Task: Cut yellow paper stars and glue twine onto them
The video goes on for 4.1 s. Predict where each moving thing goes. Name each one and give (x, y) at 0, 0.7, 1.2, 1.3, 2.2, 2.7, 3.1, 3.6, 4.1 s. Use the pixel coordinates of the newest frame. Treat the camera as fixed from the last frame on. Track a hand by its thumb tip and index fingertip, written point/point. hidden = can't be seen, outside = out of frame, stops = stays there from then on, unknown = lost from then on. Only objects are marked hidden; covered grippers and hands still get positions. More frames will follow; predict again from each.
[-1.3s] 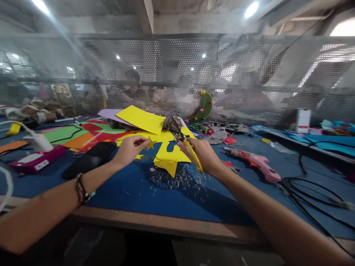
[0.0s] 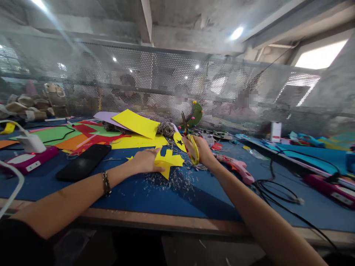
scissors with yellow and red handles: (190, 144) (182, 148) (172, 169) (175, 167) stops
notched yellow paper scrap: (168, 159) hidden hidden hidden (186, 129) (239, 135) (235, 140) (230, 148) (230, 148)
large jagged yellow paper scrap: (165, 171) (165, 171) (165, 171) (165, 171) (165, 171) (165, 171) (165, 171) (165, 171) (158, 160)
right hand: (182, 140)/(187, 148) (177, 146)/(186, 150) (167, 156)/(171, 158) (162, 143)/(160, 145) (182, 131)/(181, 130) (237, 127)/(237, 130) unknown

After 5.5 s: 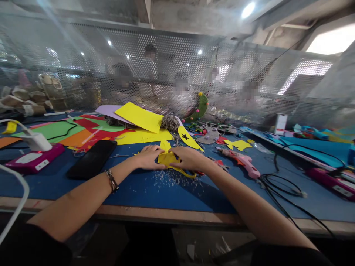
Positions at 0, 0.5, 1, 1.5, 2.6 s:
large jagged yellow paper scrap: (168, 158) (167, 160) (168, 156) (178, 140) (167, 146)
long yellow paper strip: hidden hidden hidden (183, 127) (191, 151)
left hand: (166, 167)/(166, 152) (165, 163)/(166, 147) (164, 148)/(162, 137) (164, 142)/(167, 145) (154, 140)/(158, 129)
right hand: (169, 165)/(167, 154) (168, 161)/(166, 149) (168, 155)/(168, 139) (177, 139)/(175, 135) (175, 150)/(176, 151)

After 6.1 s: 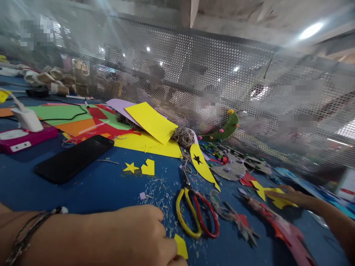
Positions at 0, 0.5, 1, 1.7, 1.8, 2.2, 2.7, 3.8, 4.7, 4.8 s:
notched yellow paper scrap: (273, 195) (262, 192) (240, 185) (143, 168) (140, 166) (122, 138) (83, 119) (130, 151) (135, 179) (136, 182)
large jagged yellow paper scrap: (180, 246) (183, 244) (142, 183) (135, 148) (137, 142) (125, 122) (104, 113) (132, 152) (133, 182) (133, 186)
yellow paper with star-shaped hole: (200, 162) (200, 162) (200, 162) (200, 162) (200, 162) (200, 162) (196, 157) (187, 147) (168, 165) (172, 163)
left hand: outside/(171, 263) (163, 263)/(173, 262) (162, 167)/(168, 153) (143, 147)/(147, 155) (142, 151)/(144, 154) (132, 138)/(135, 138) (113, 117)/(113, 118) (136, 154)/(143, 151) unknown

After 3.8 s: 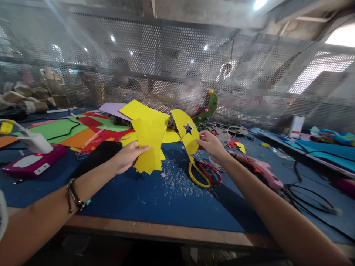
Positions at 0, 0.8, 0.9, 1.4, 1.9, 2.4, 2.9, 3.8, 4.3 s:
notched yellow paper scrap: (150, 144) (159, 163) (160, 166) (164, 166) (162, 146) (143, 125) (140, 127) (171, 170) (156, 161)
large jagged yellow paper scrap: (146, 146) (156, 168) (157, 171) (160, 174) (160, 149) (143, 125) (137, 125) (169, 172) (155, 164)
yellow paper with star-shaped hole: (187, 131) (179, 147) (181, 145) (155, 148) (181, 146) (178, 138) (177, 138) (185, 125) (159, 152)
long yellow paper strip: hidden (169, 144) (172, 142) (177, 144) (199, 133) (203, 134) (201, 133) (206, 132) (192, 171)
right hand: (194, 140)/(197, 136) (166, 163)/(161, 162) (168, 160)/(162, 160) (171, 162)/(165, 159) (186, 143)/(182, 143) (193, 138)/(189, 138) (187, 143)/(185, 141) (197, 140)/(191, 134) (189, 153)/(186, 154)

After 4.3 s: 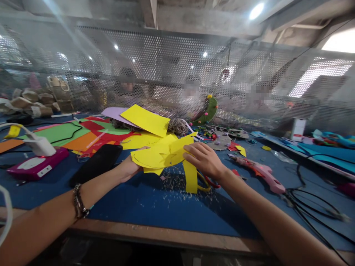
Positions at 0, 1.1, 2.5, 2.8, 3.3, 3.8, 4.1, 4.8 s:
notched yellow paper scrap: (155, 164) (158, 171) (161, 155) (159, 154) (131, 126) (139, 126) (145, 122) (130, 116)
large jagged yellow paper scrap: (154, 167) (160, 175) (160, 157) (157, 157) (131, 130) (139, 130) (147, 129) (130, 118)
yellow paper with star-shaped hole: (158, 154) (147, 164) (148, 137) (140, 132) (104, 113) (115, 100) (125, 86) (107, 95)
long yellow paper strip: (190, 174) (186, 182) (196, 163) (191, 145) (207, 132) (185, 136) (151, 110) (131, 116)
small yellow paper offcut: (159, 158) (159, 158) (159, 158) (159, 158) (159, 158) (159, 158) (159, 158) (152, 162)
left hand: (154, 153)/(156, 149) (154, 161)/(160, 162) (163, 159)/(164, 157) (156, 151)/(158, 148) (128, 125)/(128, 121) (138, 127)/(141, 123) (150, 113)/(156, 109) (133, 123)/(133, 119)
right hand: (187, 156)/(184, 157) (174, 168)/(168, 163) (176, 158)/(166, 163) (183, 145)/(183, 156) (205, 132)/(206, 133) (184, 129)/(186, 124) (153, 113)/(156, 105) (151, 167)/(145, 155)

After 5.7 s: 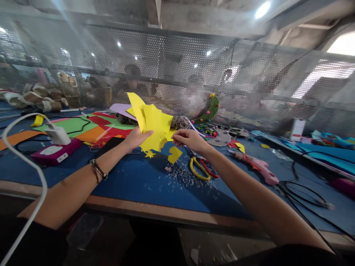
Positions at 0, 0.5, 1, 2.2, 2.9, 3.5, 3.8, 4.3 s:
notched yellow paper scrap: (156, 127) (158, 133) (157, 132) (184, 147) (268, 151) (265, 155) stops
large jagged yellow paper scrap: (156, 129) (158, 135) (157, 134) (184, 150) (268, 151) (265, 155) stops
yellow paper with star-shaped hole: (138, 109) (148, 112) (144, 114) (177, 131) (264, 148) (265, 155) stops
long yellow paper strip: (155, 127) (158, 133) (158, 132) (184, 147) (268, 151) (265, 155) stops
small yellow paper offcut: (175, 154) (175, 158) (175, 141) hidden hidden hidden hidden hidden
left hand: (153, 131)/(154, 128) (157, 137)/(157, 137) (156, 135)/(160, 134) (176, 138)/(177, 140) (186, 158)/(184, 154) (158, 149)/(155, 145) (151, 154)/(150, 150) (153, 151)/(155, 147)
right hand: (172, 136)/(170, 141) (177, 163)/(172, 156) (174, 140)/(174, 144) (180, 146)/(187, 127) (270, 146)/(270, 144) (225, 139)/(222, 139) (204, 157)/(201, 156) (210, 151)/(209, 149)

